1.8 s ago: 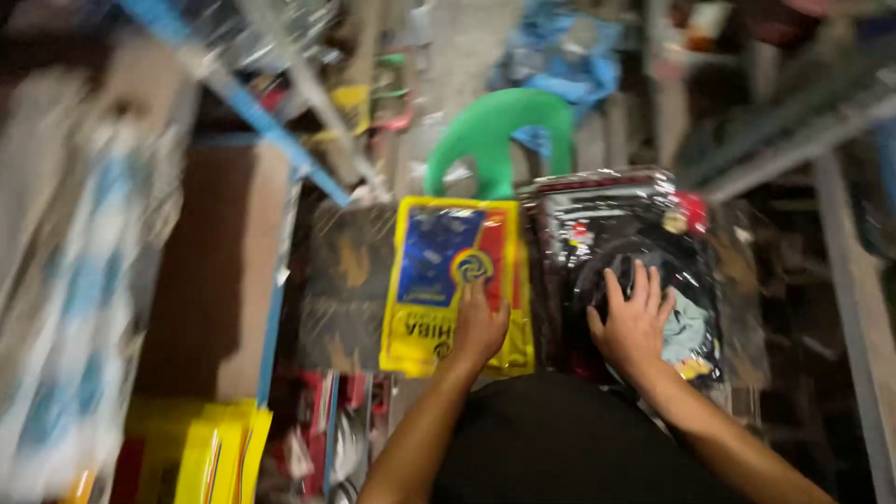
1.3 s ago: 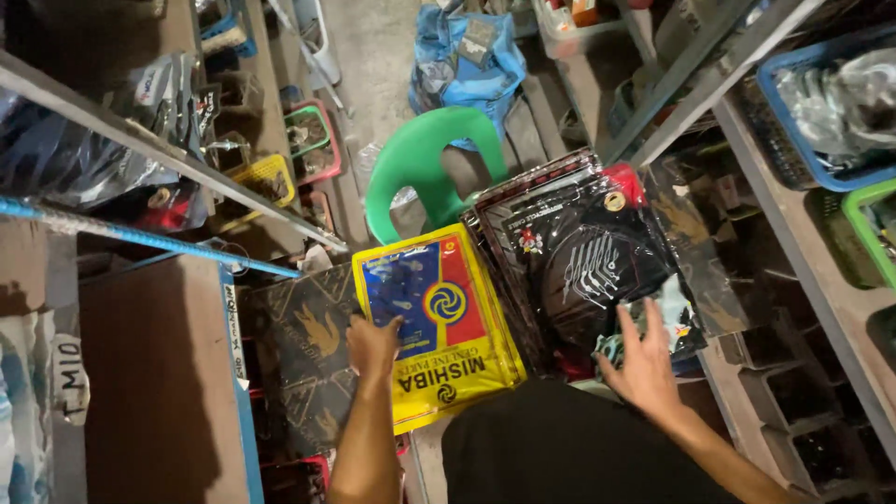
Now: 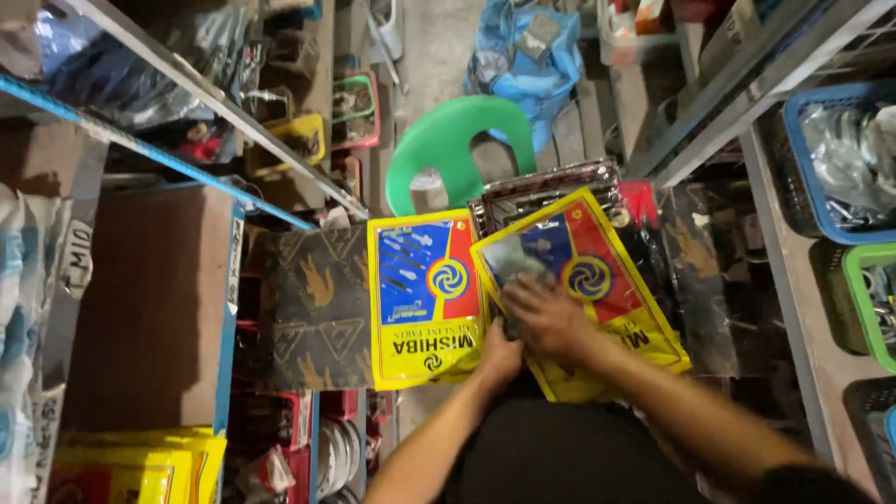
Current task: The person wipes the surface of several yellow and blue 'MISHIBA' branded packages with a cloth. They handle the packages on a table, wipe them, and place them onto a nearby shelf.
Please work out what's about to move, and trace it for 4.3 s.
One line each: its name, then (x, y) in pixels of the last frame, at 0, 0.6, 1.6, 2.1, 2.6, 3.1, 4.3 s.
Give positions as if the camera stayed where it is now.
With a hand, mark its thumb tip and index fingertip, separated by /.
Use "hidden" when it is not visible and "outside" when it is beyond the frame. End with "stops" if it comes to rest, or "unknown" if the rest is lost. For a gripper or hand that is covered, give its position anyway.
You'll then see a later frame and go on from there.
yellow and blue MISHIBA package: (581, 298) (588, 296) (580, 333) (561, 294) (552, 289) (551, 289) (533, 284)
pale blue-green cloth: (515, 280) (507, 257) (684, 323) (549, 342) (534, 258) (631, 258) (655, 336)
left hand: (525, 338)/(515, 320) (538, 328)/(526, 310) (502, 324)/(519, 315) (500, 322)/(483, 301) (497, 325)/(496, 301) (499, 321)/(495, 302) (525, 306)/(508, 284)
right hand: (518, 327)/(501, 302) (500, 307)/(477, 284) (709, 316)/(711, 298) (523, 376)/(524, 327) (527, 271)/(547, 221) (585, 280)/(609, 231) (673, 339)/(711, 332)

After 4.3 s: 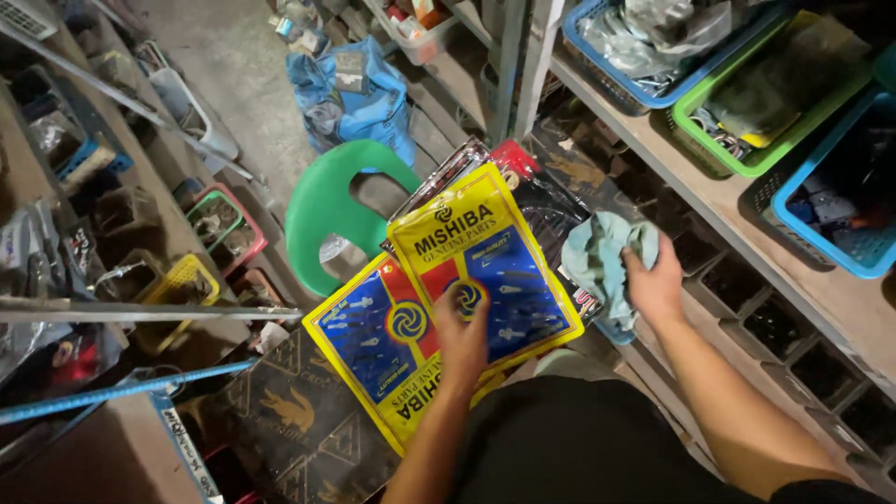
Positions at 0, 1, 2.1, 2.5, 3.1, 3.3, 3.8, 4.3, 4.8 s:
yellow and blue MISHIBA package: (483, 272) (509, 266) (501, 278) (495, 269) stops
pale blue-green cloth: (608, 259) (475, 225) (531, 206) (551, 241) (569, 235) (534, 249) (545, 235) (559, 240) (558, 231)
left hand: (483, 297)/(460, 285) (475, 320)/(461, 307) (471, 311)/(467, 316) (469, 306)/(466, 314) (470, 301)/(466, 309) stops
right hand: (624, 252)/(650, 228) (491, 244)/(464, 218) (531, 226)/(498, 193) (546, 274)/(517, 229) (593, 247)/(581, 223) (539, 272)/(535, 227) (548, 254)/(541, 239) (549, 261)/(539, 248) (554, 226)/(553, 205)

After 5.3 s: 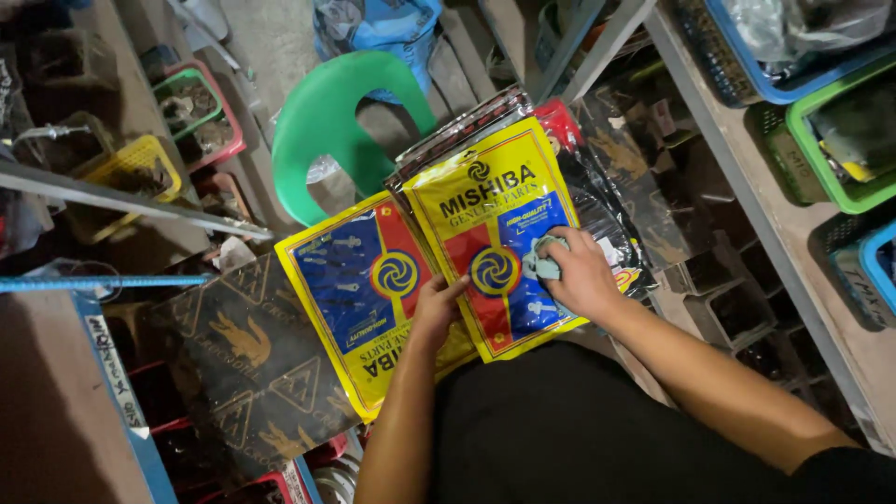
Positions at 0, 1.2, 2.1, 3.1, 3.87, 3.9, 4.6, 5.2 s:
yellow and blue MISHIBA package: (501, 239) (499, 243) (498, 244) (509, 255) (518, 220) (518, 217) (516, 211) (524, 196)
pale blue-green cloth: (547, 258) (513, 228) (511, 236) (462, 236) (459, 183) (458, 181) (481, 214) (502, 229)
left hand: (471, 274)/(462, 281) (470, 282)/(469, 281) (464, 274)/(445, 276) (484, 245)/(482, 227) (480, 190)/(462, 155) (477, 181)/(455, 147) (497, 230)/(491, 189) (519, 244)/(516, 210)
right hand: (547, 275)/(544, 257) (522, 261)/(485, 224) (517, 273)/(483, 226) (524, 237)/(516, 226) (535, 234)/(522, 221) (536, 233)/(523, 221) (554, 208)/(548, 187) (561, 210)/(558, 186)

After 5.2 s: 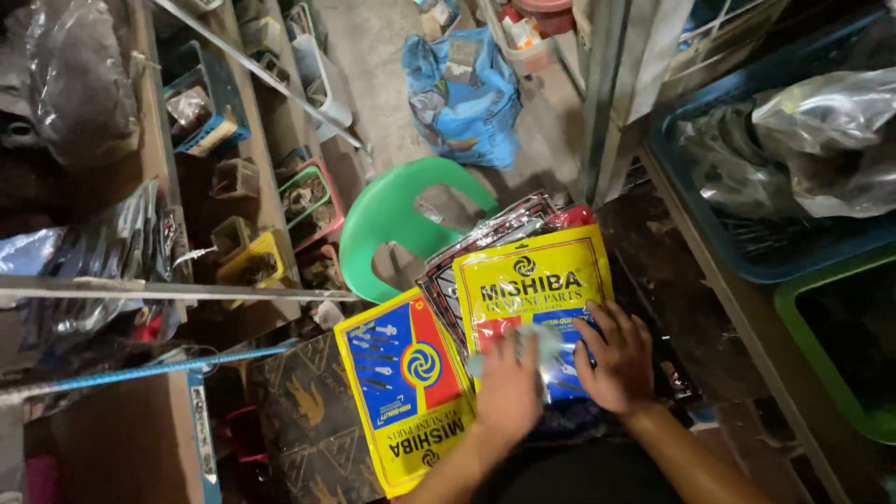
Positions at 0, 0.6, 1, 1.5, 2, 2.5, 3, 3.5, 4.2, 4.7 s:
yellow and blue MISHIBA package: (539, 325) (538, 328) (535, 328) (539, 328) (544, 345) (540, 340) (538, 339) (539, 341) (544, 326) (546, 324)
pale blue-green cloth: (518, 353) (509, 318) (481, 279) (515, 341) (509, 289) (512, 280) (527, 390) (478, 301) (516, 402) (521, 398)
left hand: (535, 371)/(534, 334) (524, 328)/(512, 288) (492, 299)/(480, 258) (520, 359)/(526, 324) (517, 318)/(512, 272) (525, 297)/(519, 259) (538, 402)/(546, 376) (493, 310)/(483, 274) (526, 418)/(531, 383) (533, 417)/(532, 375)
right hand: (580, 340)/(573, 318) (576, 336)/(570, 315) (574, 336)/(570, 315) (579, 343)/(577, 317) (584, 351)/(583, 324) (596, 344)/(593, 323) (592, 348)/(587, 330) (592, 343)/(588, 327) (593, 333)/(589, 316) (592, 329)/(588, 312)

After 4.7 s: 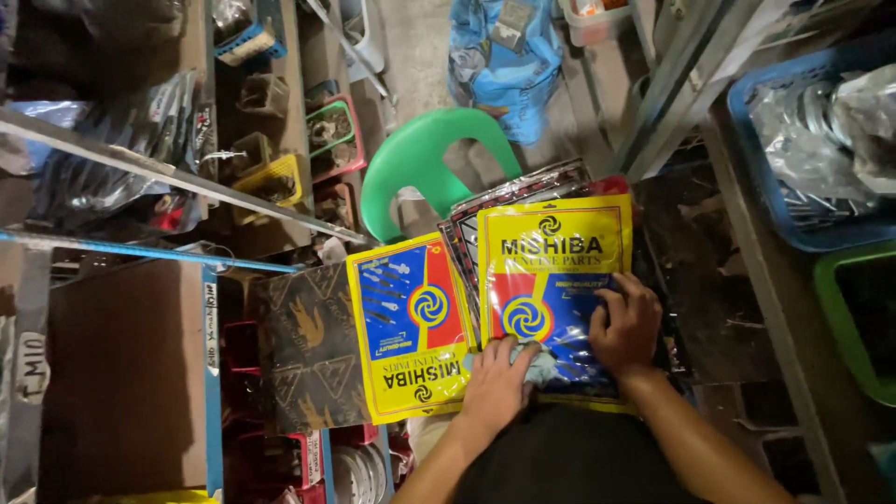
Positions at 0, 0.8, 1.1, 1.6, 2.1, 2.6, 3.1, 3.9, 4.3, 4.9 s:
yellow and blue MISHIBA package: (557, 297) (557, 298) (558, 295) (558, 293) (562, 289) (559, 291) (557, 317) stops
pale blue-green cloth: (521, 364) (519, 361) (520, 359) (522, 355) (526, 356) (518, 357) (518, 340) (525, 337) (526, 339) (551, 326)
left hand: (530, 384)/(536, 344) (532, 381)/(537, 345) (535, 379)/(540, 341) (536, 375)/(539, 339) (537, 372)/(541, 336) (536, 376)/(539, 341) (543, 355)/(539, 318) (548, 356)/(543, 316) (549, 356)/(543, 312) (538, 319)/(554, 299)

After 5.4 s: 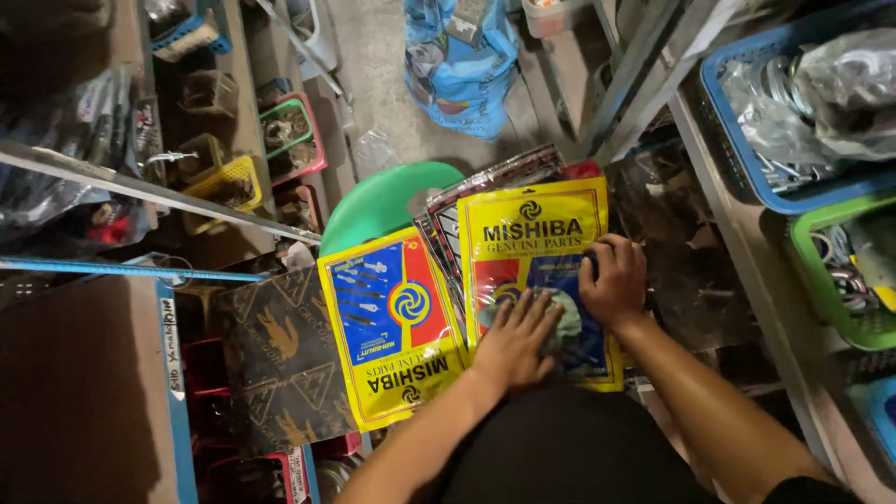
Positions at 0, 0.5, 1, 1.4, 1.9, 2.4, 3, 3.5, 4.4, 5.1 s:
pale blue-green cloth: (546, 319) (532, 304) (539, 324) (521, 287) (540, 314) (540, 316) (539, 314) (518, 306) (520, 294) (557, 228)
left hand: (552, 363)/(559, 305) (531, 339)/(543, 290) (547, 362)/(552, 309) (536, 326)/(532, 270) (550, 348)/(546, 298) (553, 349)/(546, 300) (549, 348)/(551, 300) (536, 309)/(508, 274) (528, 360)/(511, 313) (534, 367)/(516, 311)
right hand: (585, 258)/(589, 250) (588, 260)/(591, 248) (588, 257)/(592, 246) (586, 261)/(589, 244) (588, 260)/(592, 243) (588, 260)/(594, 245) (589, 261)/(592, 244) (573, 278)/(583, 254) (530, 315)/(519, 281) (557, 249)/(543, 225)

